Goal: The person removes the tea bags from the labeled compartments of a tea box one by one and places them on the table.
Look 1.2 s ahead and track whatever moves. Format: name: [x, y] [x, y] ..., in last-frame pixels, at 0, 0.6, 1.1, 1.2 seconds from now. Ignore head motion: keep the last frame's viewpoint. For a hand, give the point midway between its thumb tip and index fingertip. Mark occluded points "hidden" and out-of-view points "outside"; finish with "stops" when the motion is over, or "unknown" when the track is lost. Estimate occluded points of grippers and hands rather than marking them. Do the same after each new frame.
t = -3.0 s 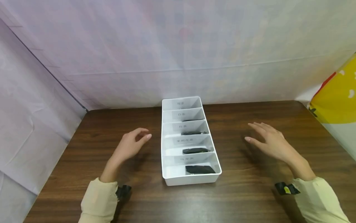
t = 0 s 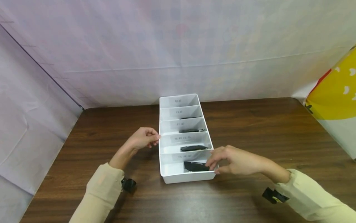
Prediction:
right hand: [215, 168] [216, 170] [217, 155] [219, 150]

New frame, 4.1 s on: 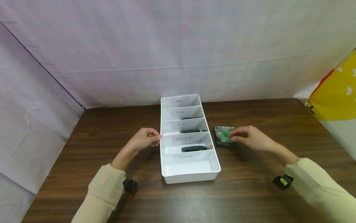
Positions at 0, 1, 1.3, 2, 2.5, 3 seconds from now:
dark tea packet with green label: [225, 136] [221, 128] [219, 123] [217, 114] stops
right hand: [234, 137] [228, 132] [226, 126] [223, 118] [223, 115] [224, 115]

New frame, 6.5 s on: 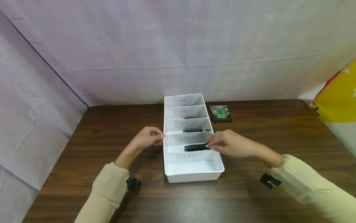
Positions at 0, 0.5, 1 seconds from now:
right hand: [214, 147] [215, 139] unknown

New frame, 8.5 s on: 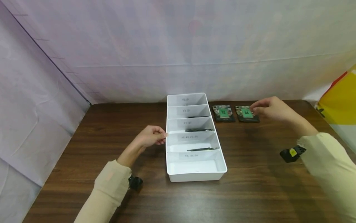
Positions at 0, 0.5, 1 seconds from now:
right hand: [254, 108] [244, 111] [232, 122]

